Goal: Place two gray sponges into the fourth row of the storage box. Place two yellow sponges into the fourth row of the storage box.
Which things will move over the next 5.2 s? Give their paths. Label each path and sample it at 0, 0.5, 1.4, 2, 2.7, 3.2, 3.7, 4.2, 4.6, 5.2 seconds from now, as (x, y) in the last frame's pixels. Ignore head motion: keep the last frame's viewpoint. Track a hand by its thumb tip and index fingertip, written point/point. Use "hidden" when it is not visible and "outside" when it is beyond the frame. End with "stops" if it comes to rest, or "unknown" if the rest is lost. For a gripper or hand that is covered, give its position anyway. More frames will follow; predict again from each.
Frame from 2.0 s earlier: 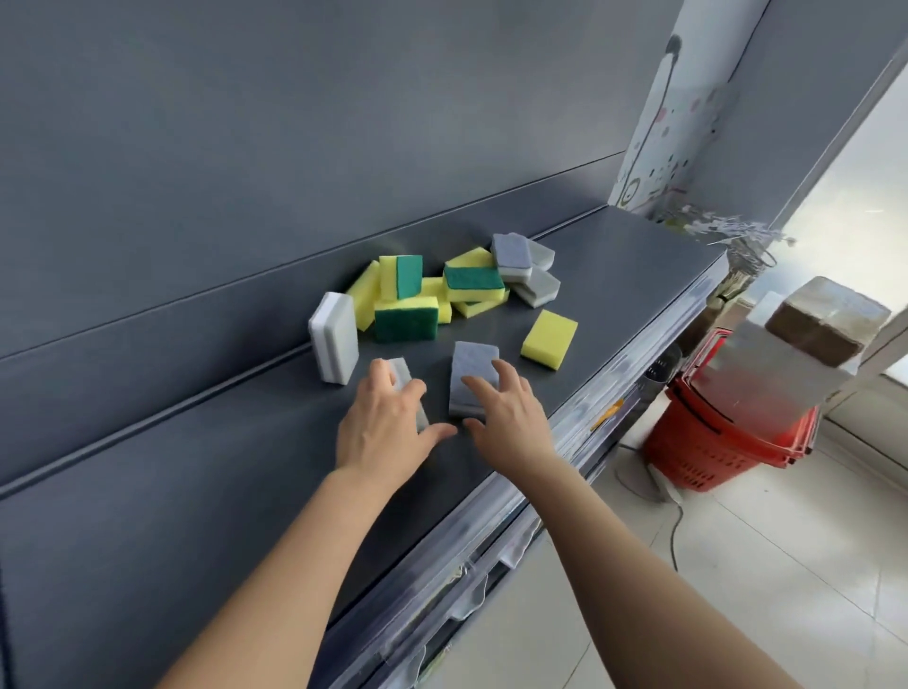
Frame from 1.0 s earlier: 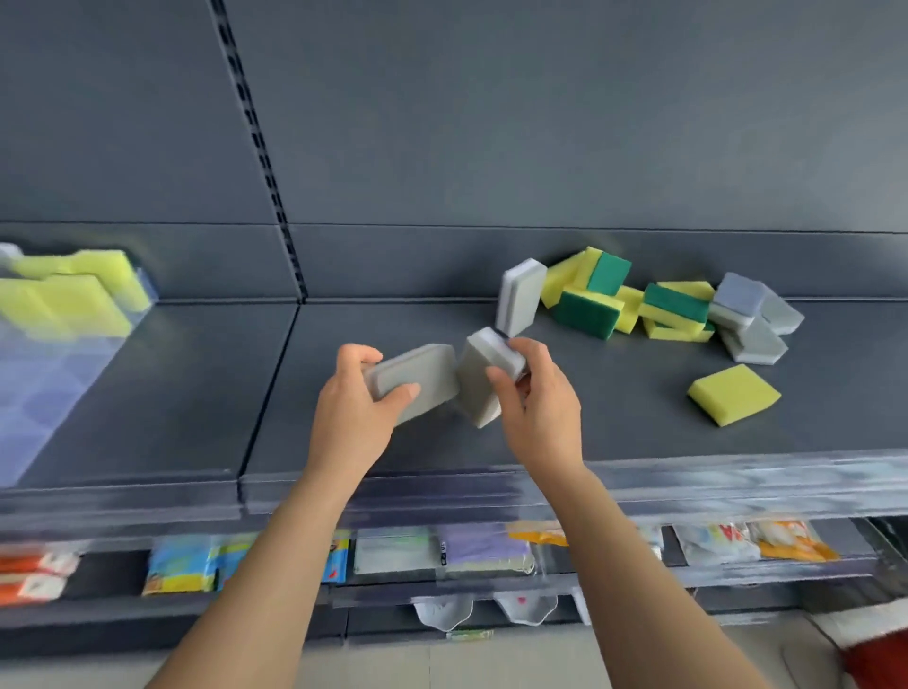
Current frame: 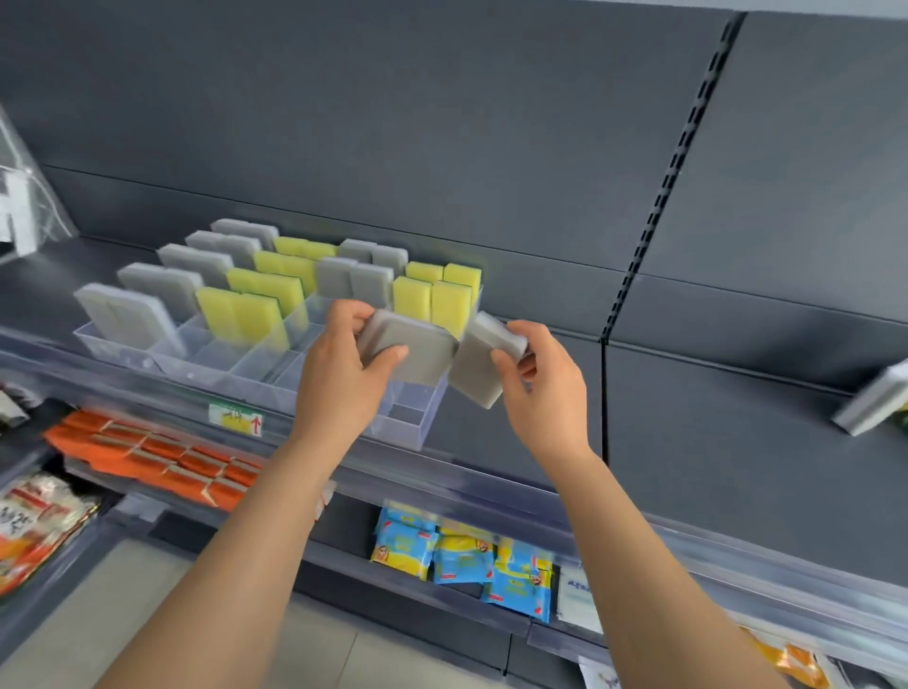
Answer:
gray sponge: (409, 348) (333, 282) (309, 285) (312, 282) (329, 301) (334, 307) (320, 296) stops
gray sponge: (485, 359) (394, 294) (349, 288) (355, 309) stops
left hand: (403, 343)/(371, 315) (327, 278)/(326, 245) (304, 269)/(317, 247) (305, 264)/(318, 245) (321, 286)/(336, 266) (320, 298)/(336, 272) (366, 301)/(380, 281) (533, 405)/(551, 388) (739, 494)/(759, 479) outside
right hand: (499, 351)/(503, 332) (405, 285)/(409, 269) (357, 276)/(359, 261) (368, 296)/(366, 286) (369, 302)/(363, 294) (366, 308)/(363, 285) (414, 333)/(432, 308) (628, 447)/(652, 424) (865, 580)/(900, 559) outside

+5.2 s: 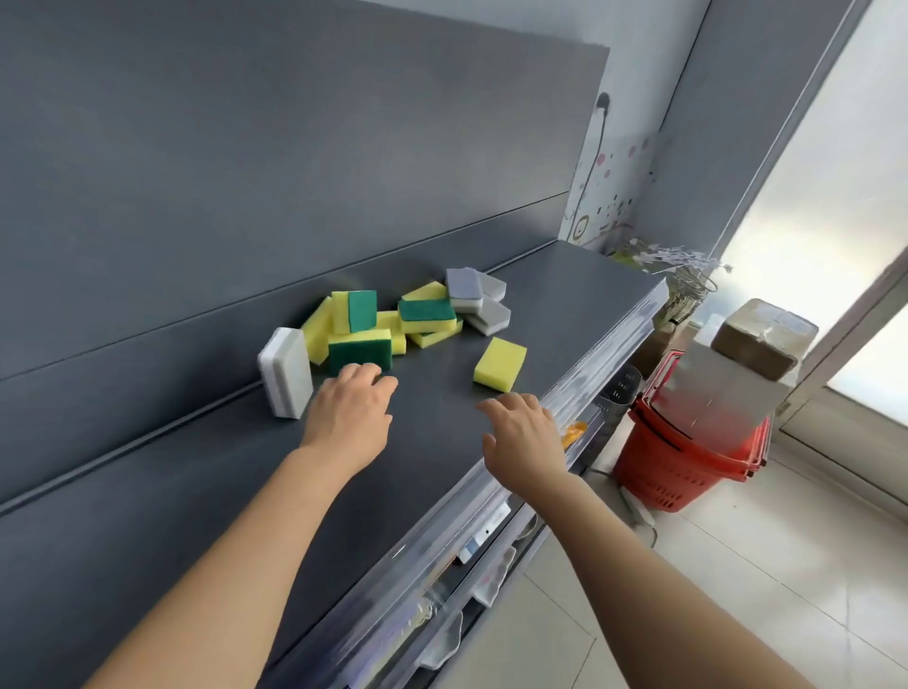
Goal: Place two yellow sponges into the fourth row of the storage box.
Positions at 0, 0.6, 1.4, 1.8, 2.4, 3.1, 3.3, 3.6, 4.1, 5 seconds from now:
yellow sponge with green pad: (360, 351) (332, 382) (385, 490) (263, 588) outside hidden hidden hidden hidden hidden
yellow sponge with green pad: (499, 364) (474, 377) (440, 422) (332, 496) outside hidden hidden hidden outside outside
left hand: (391, 406)/(393, 373) (392, 365)/(387, 357) (382, 444)/(374, 447) (231, 570)/(219, 568) unknown
right hand: (487, 430)/(479, 400) (485, 387)/(471, 356) (422, 408)/(414, 384) (305, 474)/(299, 427) outside unknown

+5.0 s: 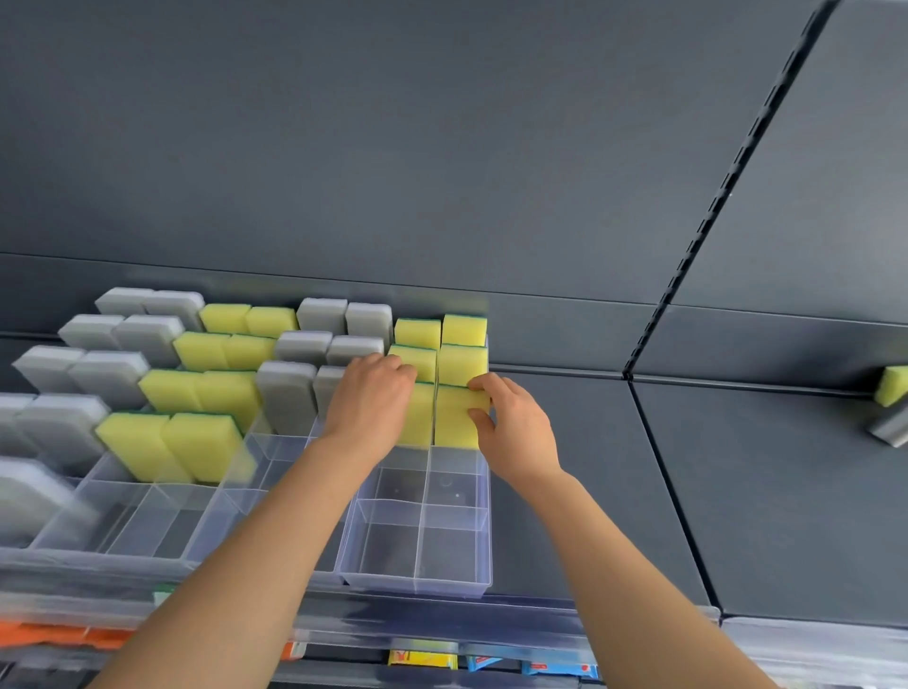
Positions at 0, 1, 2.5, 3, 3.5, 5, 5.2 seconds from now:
yellow sponge with green pad: outside outside outside outside outside outside (441, 657)
left hand: (371, 425)/(391, 413) (538, 481)/(551, 451) outside outside outside outside outside/(276, 687)
right hand: (477, 406)/(471, 383) (626, 494)/(643, 455) outside outside outside outside/(571, 626) (427, 615)/(431, 559)

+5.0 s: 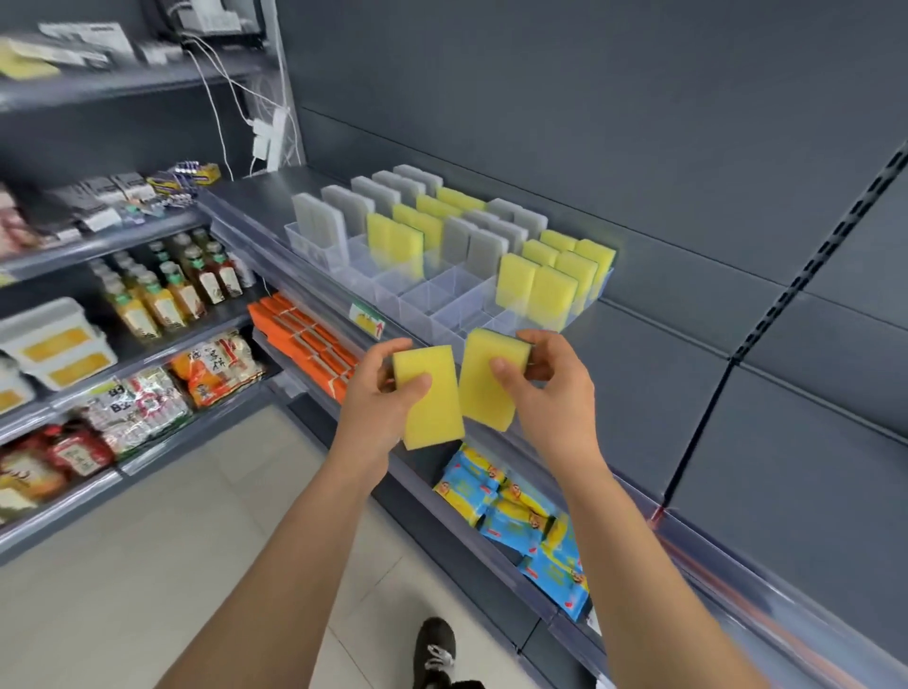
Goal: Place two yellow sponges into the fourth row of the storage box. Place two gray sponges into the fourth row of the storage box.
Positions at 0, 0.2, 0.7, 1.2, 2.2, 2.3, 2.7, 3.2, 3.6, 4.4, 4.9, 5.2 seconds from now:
yellow sponge with green pad: (428, 396) (396, 337) (348, 246) (335, 213) (351, 231) (353, 238) (356, 251) stops
yellow sponge with green pad: (492, 378) (450, 318) (393, 236) (378, 231) (379, 266) stops
left hand: (428, 374)/(416, 342) (395, 320)/(384, 290) (347, 240)/(344, 205) (334, 213)/(340, 181) (351, 223)/(362, 207) (352, 229)/(364, 213) (355, 244)/(368, 228) (346, 244)/(368, 229) (358, 238)/(374, 215) (489, 358)/(509, 347) (695, 495)/(726, 485) (866, 558)/outside
right hand: (499, 356)/(516, 334) (454, 301)/(470, 283) (399, 231)/(414, 215) (385, 227)/(394, 210) (383, 263)/(393, 246) (382, 262)/(390, 245) (382, 261)/(389, 244) (377, 258)/(393, 233) (373, 251)/(401, 233) (552, 409)/(585, 398) (773, 605)/(844, 604) outside

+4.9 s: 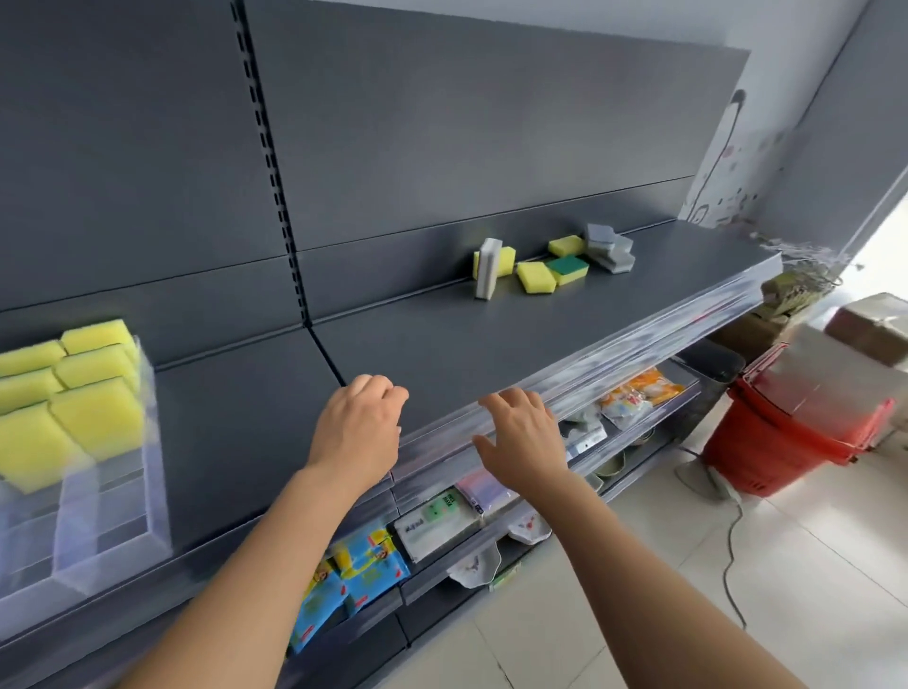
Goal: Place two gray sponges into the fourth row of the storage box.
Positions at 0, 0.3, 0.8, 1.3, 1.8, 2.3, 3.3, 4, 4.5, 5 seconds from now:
gray sponge: (488, 269) (488, 269) (488, 269) (515, 245) (530, 247) (532, 246) (395, 384) (104, 533) outside outside
gray sponge: (600, 237) (600, 237) (600, 237) (600, 237) (600, 230) (590, 205) (458, 329) (183, 440) outside outside
left hand: (395, 425)/(399, 402) (463, 365)/(468, 344) (503, 277)/(501, 249) (520, 237)/(520, 211) (538, 232)/(535, 214) (539, 230)/(536, 210) (392, 357)/(391, 324) (68, 508)/(38, 468) outside outside
right hand: (472, 428)/(481, 393) (527, 379)/(536, 353) (569, 297)/(577, 279) (588, 264)/(592, 247) (594, 258)/(595, 239) (589, 215)/(589, 198) (437, 307)/(434, 297) (153, 419)/(141, 394) outside outside

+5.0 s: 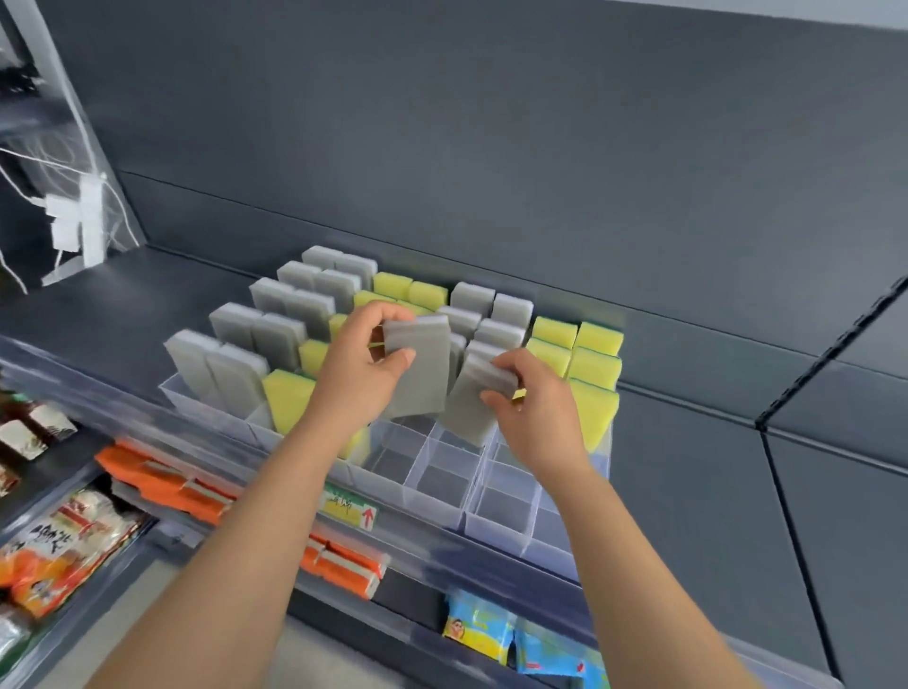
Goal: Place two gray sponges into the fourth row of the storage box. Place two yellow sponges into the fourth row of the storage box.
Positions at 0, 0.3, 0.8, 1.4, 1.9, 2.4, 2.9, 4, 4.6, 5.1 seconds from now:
gray sponge: (417, 367) (418, 370) (428, 390) (426, 401) (426, 400) (405, 383) (405, 383) hidden hidden hidden
gray sponge: (478, 395) (456, 411) (460, 412) (459, 409) (456, 408) (480, 414) (480, 414) hidden hidden hidden
left hand: (408, 349)/(415, 321) (402, 354)/(416, 311) (414, 371)/(436, 343) (406, 382)/(430, 355) (406, 387)/(423, 349) (468, 418)/(484, 383) (684, 555)/(713, 530) outside outside outside
right hand: (486, 392)/(491, 367) (472, 407)/(470, 383) (476, 407)/(480, 383) (471, 408)/(478, 382) (467, 411)/(483, 366) (542, 451)/(571, 410) (846, 641)/(876, 603) outside outside outside

